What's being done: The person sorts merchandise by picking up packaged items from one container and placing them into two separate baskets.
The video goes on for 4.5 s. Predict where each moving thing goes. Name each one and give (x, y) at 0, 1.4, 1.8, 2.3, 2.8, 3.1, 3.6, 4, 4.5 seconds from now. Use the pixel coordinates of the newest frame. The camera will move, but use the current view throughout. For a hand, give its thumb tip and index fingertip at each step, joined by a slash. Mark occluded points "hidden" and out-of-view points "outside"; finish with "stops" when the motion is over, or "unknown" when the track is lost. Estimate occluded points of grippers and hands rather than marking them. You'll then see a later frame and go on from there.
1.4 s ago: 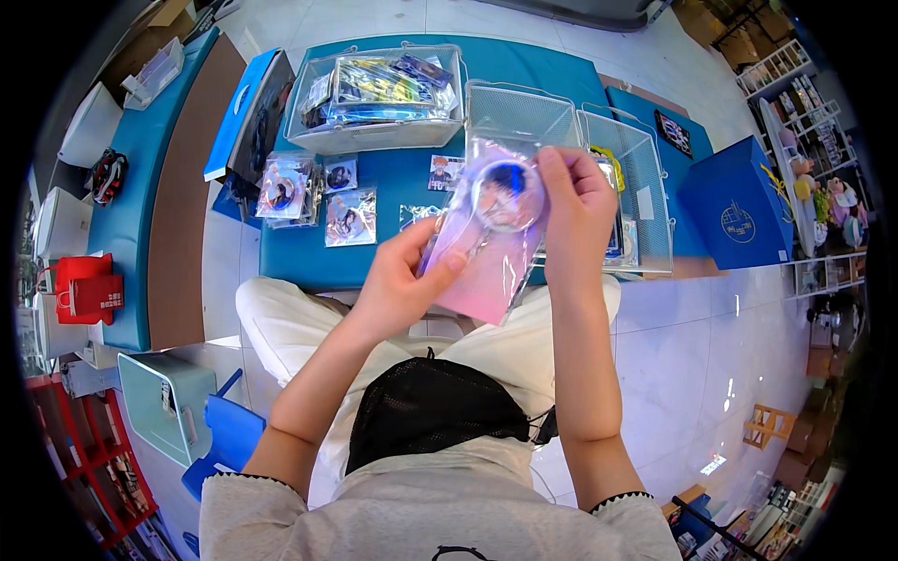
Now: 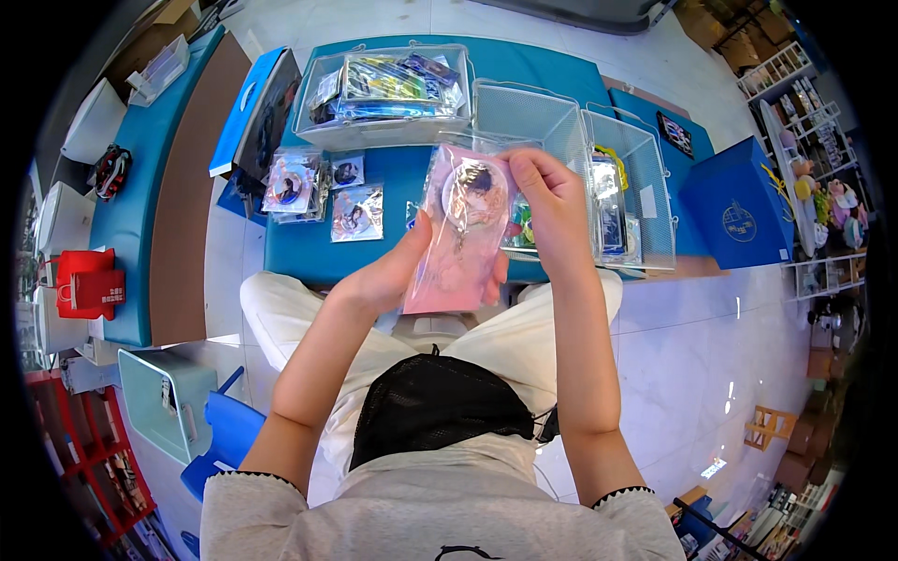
pink keychain packet: (460, 231) (371, 251) (400, 203) (408, 185) (406, 178) stops
Blue Lock soccer art packet: (390, 81) (390, 81) (390, 81) (390, 81) (390, 81) (402, 89) (410, 83) (384, 120) (442, 199)
left hand: (426, 206)/(509, 231) (363, 244)/(368, 243) (388, 200)/(388, 205) (420, 214)/(411, 183) (392, 129)/(387, 125) (371, 98)/(349, 103) (386, 84)/(382, 90) (363, 164)/(361, 154) (392, 246)/(398, 243)
right hand: (521, 156)/(502, 163) (526, 291)/(524, 276) (535, 315)/(532, 302) (533, 296)/(531, 284) (532, 294)/(529, 283) (525, 295)/(522, 283) (526, 306)/(524, 295) (497, 264)/(491, 252) (479, 221)/(475, 214)

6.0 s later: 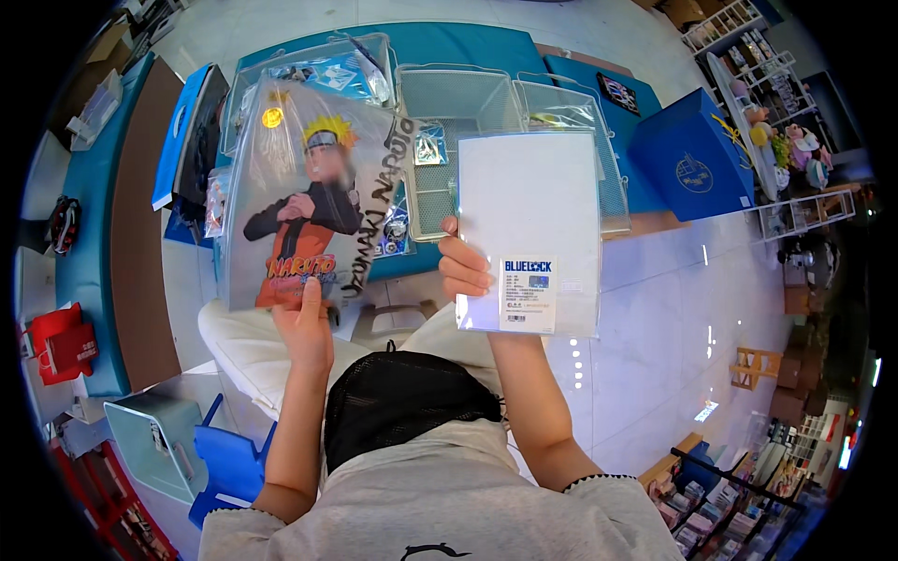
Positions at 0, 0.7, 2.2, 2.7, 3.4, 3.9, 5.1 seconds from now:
Blue Lock soccer art packet: (529, 233) (461, 219) (544, 180) (569, 153) (600, 147) (554, 135) (573, 133)
clear Naruto folder: (316, 196) (321, 179) hidden hidden hidden hidden hidden
light blue Jujutsu Kaisen folder: (344, 73) (344, 73) (344, 73) (344, 73) (344, 73) (344, 73) (321, 91)
left hand: (310, 279)/(310, 258) (327, 265)/(327, 249) (471, 262)/(480, 261) (482, 270)/(490, 260) (471, 281)/(480, 261) (466, 282)/(473, 259) (288, 111)/(263, 109)
right hand: (510, 217)/(458, 230) (474, 221)/(443, 218) (553, 170)/(562, 168) (573, 151)/(569, 149) (603, 164)/(605, 160) (543, 148)/(546, 150) (567, 171)/(564, 176)

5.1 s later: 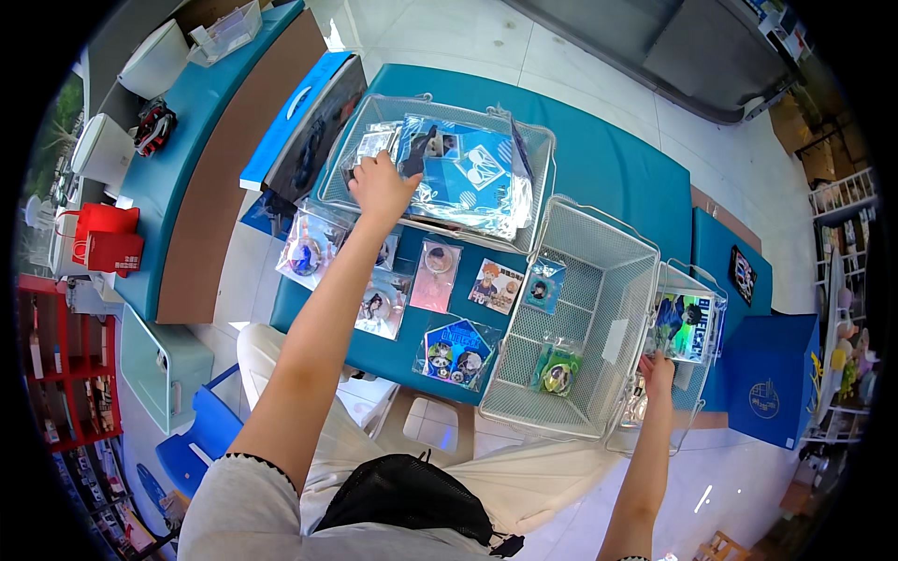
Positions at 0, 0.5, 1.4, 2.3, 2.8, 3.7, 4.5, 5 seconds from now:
Blue Lock soccer art packet: (683, 325) (679, 344) stops
light blue Jujutsu Kaisen folder: (456, 168) (453, 168) (513, 339) (669, 443) (549, 420) (545, 423) (610, 428) (563, 425)
light blue Jujutsu Kaisen folder: hidden hidden hidden (447, 383) (415, 385) hidden hidden hidden
dark blue Blue Lock folder: hidden hidden (448, 197) (448, 197) (448, 197) (448, 197) (438, 190) (452, 344)
left hand: (411, 176)/(384, 158) (420, 173)/(383, 150) (471, 399)/(467, 362) (361, 418)/(391, 400) (361, 423)/(387, 404) (445, 349)/(458, 328) (404, 249)/(407, 230) (427, 425)/(432, 389)
right hand: (658, 349)/(652, 350) (654, 362)/(648, 363) (515, 388)/(529, 364) (624, 465)/(623, 447) (587, 460)/(593, 448) (571, 447)/(569, 428) (612, 457)/(603, 429) (581, 459)/(572, 437)

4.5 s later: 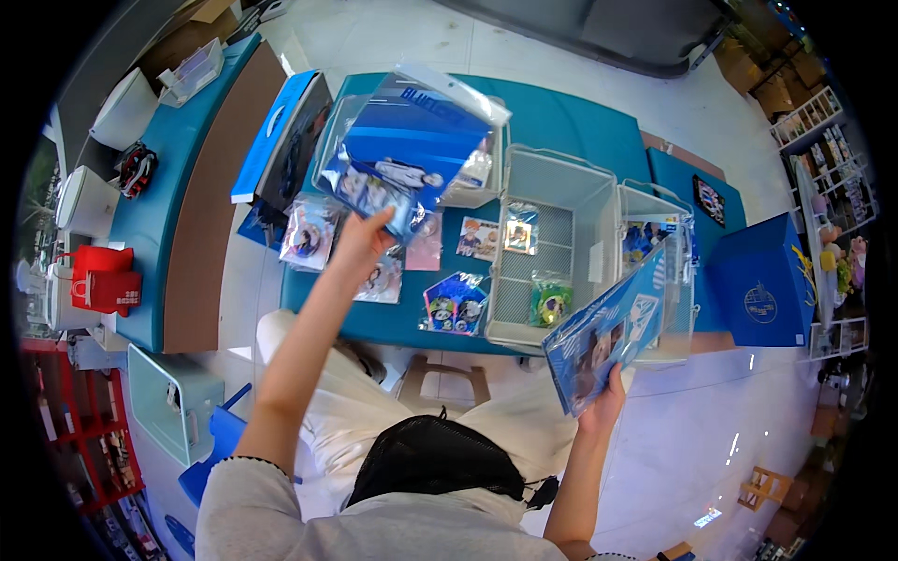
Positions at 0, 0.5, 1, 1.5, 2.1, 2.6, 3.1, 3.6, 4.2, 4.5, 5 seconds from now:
Blue Lock soccer art packet: (648, 241) (648, 241) (648, 241) (648, 241) (648, 241) (648, 241) (648, 241) (648, 241) (627, 240) (650, 240) (705, 268)
light blue Jujutsu Kaisen folder: (610, 330) (565, 330) (519, 306) (630, 320) (606, 322) (582, 322) (498, 311) (519, 322) (506, 263) (545, 223) (656, 190)
dark blue Blue Lock folder: (411, 151) (444, 243) (389, 264) (407, 270) (394, 266) (405, 267) (416, 303) (567, 233) (552, 308) hidden hidden
left hand: (391, 207)/(390, 193) (438, 344)/(436, 310) (427, 364)/(430, 336) (432, 355)/(427, 329) (425, 353)/(419, 320) (428, 349)/(424, 321) (443, 400)/(451, 350) (466, 345)/(465, 312) (472, 296)/(484, 295) (515, 265)/(518, 256) (640, 219)/(635, 207)
right hand: (622, 362)/(605, 339) (592, 366)/(578, 349) (560, 351)/(554, 333) (627, 360)/(610, 337) (617, 368)/(601, 342) (603, 358)/(584, 335) (536, 354)/(551, 322) (567, 345)/(589, 313) (650, 248)/(656, 246) (673, 243)/(678, 245) (715, 283)/(715, 283)

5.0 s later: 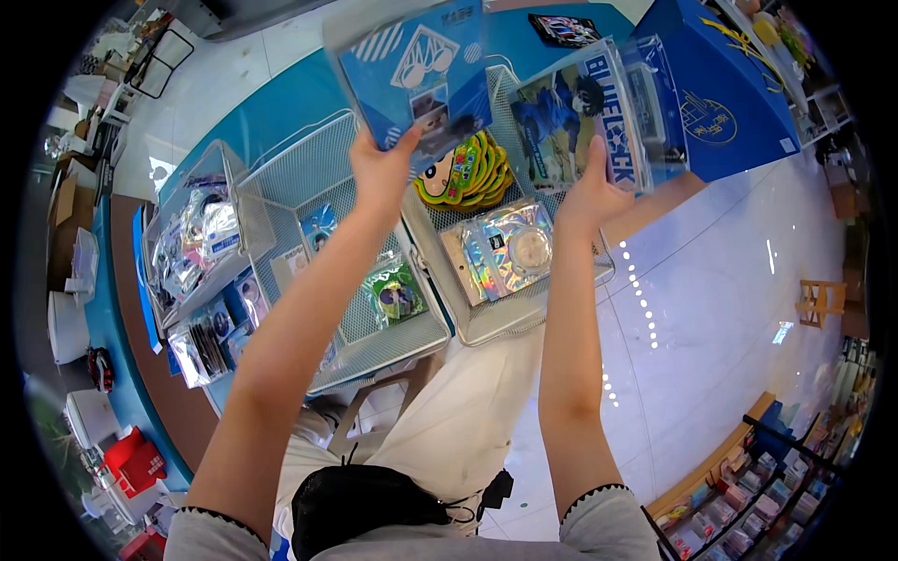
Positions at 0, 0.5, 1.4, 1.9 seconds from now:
Blue Lock soccer art packet: (575, 123) (568, 139) (555, 135) (524, 107)
light blue Jujutsu Kaisen folder: (418, 77) (438, 99) (441, 99) (427, 99)
left hand: (418, 132)/(407, 120) (424, 113)/(399, 122) (385, 99)/(386, 60) (385, 119)/(406, 85)
right hand: (601, 139)/(604, 137) (585, 156)/(590, 153) (568, 155)/(581, 151) (530, 137)/(546, 124)

